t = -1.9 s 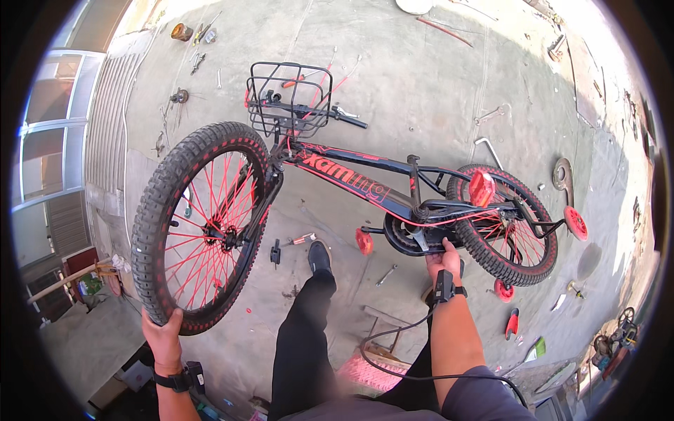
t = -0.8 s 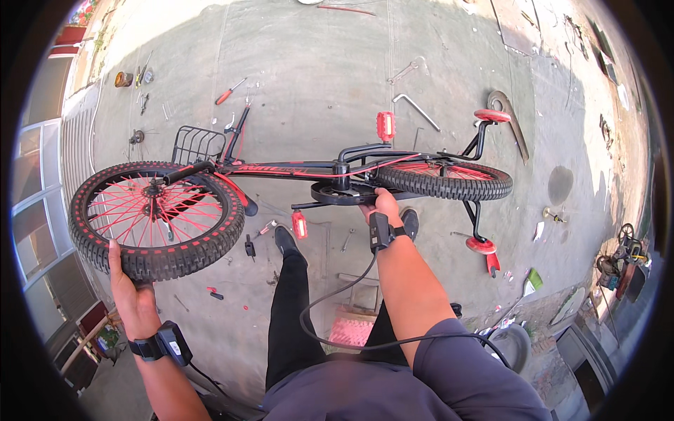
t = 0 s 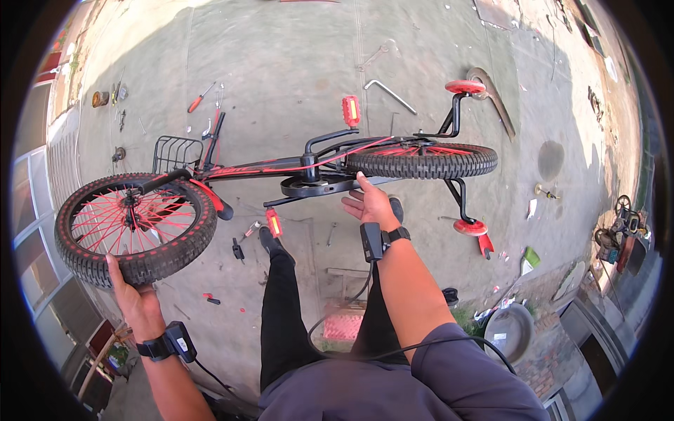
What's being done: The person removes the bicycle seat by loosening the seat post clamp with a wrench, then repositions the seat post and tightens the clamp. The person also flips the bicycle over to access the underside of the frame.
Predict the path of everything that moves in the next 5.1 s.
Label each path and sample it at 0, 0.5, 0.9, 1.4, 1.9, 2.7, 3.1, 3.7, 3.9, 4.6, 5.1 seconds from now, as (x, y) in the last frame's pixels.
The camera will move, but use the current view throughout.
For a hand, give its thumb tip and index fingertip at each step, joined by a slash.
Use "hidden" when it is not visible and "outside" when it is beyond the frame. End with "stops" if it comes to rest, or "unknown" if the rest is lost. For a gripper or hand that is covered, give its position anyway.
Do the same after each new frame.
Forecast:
black and red child's bicycle: (279, 167) (276, 168) (276, 169) (274, 168) (279, 163) (291, 161) (299, 149) (293, 166) stops
left hand: (108, 259)/(116, 251) (112, 261)/(117, 252) (105, 257)/(112, 255) (77, 239)/(88, 233) (81, 209)/(96, 202) (84, 214)/(101, 185) unknown
right hand: (358, 173)/(357, 184) (438, 190)/(439, 153) (432, 181)/(428, 155) (433, 185)/(432, 159) (433, 172)/(432, 144) (442, 163)/(438, 136) (441, 167)/(439, 140) (443, 187)/(443, 161) (448, 191)/(449, 164) (456, 179)/(453, 157) (454, 182)/(453, 154)

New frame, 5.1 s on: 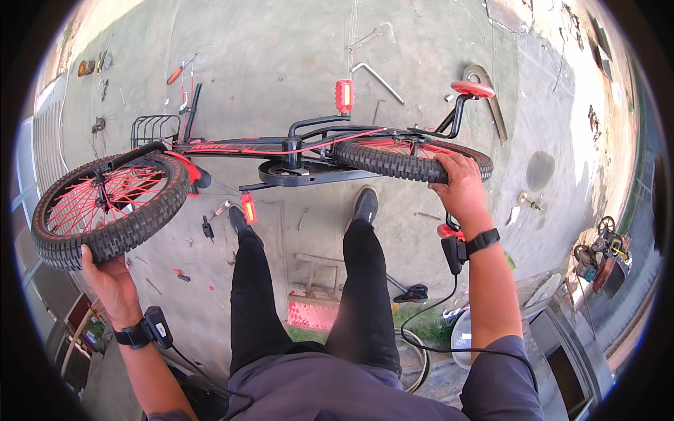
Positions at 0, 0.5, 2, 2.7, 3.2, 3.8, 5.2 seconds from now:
black and red child's bicycle: (265, 147) (262, 146) (282, 137) stops
black and red saddle with seat post: (412, 293) (412, 293) (412, 293) (412, 293) (412, 293) (412, 293) (276, 278)
left hand: (82, 247)/(90, 229) (87, 227)/(96, 218) (132, 244)/(135, 232) (293, 280)/(267, 246) (320, 243)/(306, 224) (339, 207)/(324, 203) (299, 312)/(289, 299)
right hand: (435, 186)/(438, 156) (456, 186)/(471, 152) (397, 301)/(401, 292) (403, 329)/(400, 323) (388, 309)/(388, 305) (386, 279)/(380, 277) (340, 323)/(339, 311)

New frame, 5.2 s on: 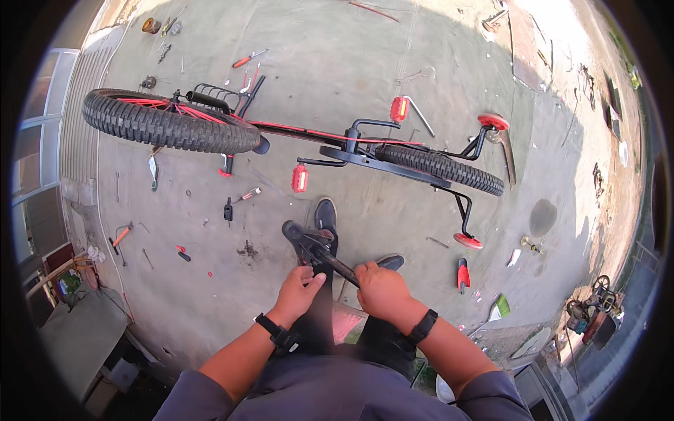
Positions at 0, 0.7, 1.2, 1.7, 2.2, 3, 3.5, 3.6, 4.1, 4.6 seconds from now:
black and red child's bicycle: (321, 137) (321, 137) (305, 131) (309, 148) (315, 159) (324, 161) (323, 156) (326, 153) (331, 157) (333, 155)
black and red saddle with seat post: (307, 245) (294, 170) (286, 171) (287, 155) (259, 119) (232, 116) (250, 116) (254, 111) (265, 112) (271, 101)
left hand: (323, 278)/(312, 269) (332, 197)/(335, 197) (305, 195)/(300, 201) (302, 172)/(297, 177) (283, 132)/(282, 138) (247, 132)/(246, 137) (263, 128)/(263, 133) (266, 124)/(267, 129) (277, 124)/(278, 130) (288, 113)/(287, 122)
right hand: (363, 292)/(364, 280) (358, 247)/(360, 222) (350, 128)/(355, 119) (348, 141)/(363, 143) (353, 155)/(364, 163) (371, 162)/(380, 168) (368, 149)/(377, 152) (371, 149)/(380, 152) (376, 154)/(384, 157) (370, 151)/(380, 151)

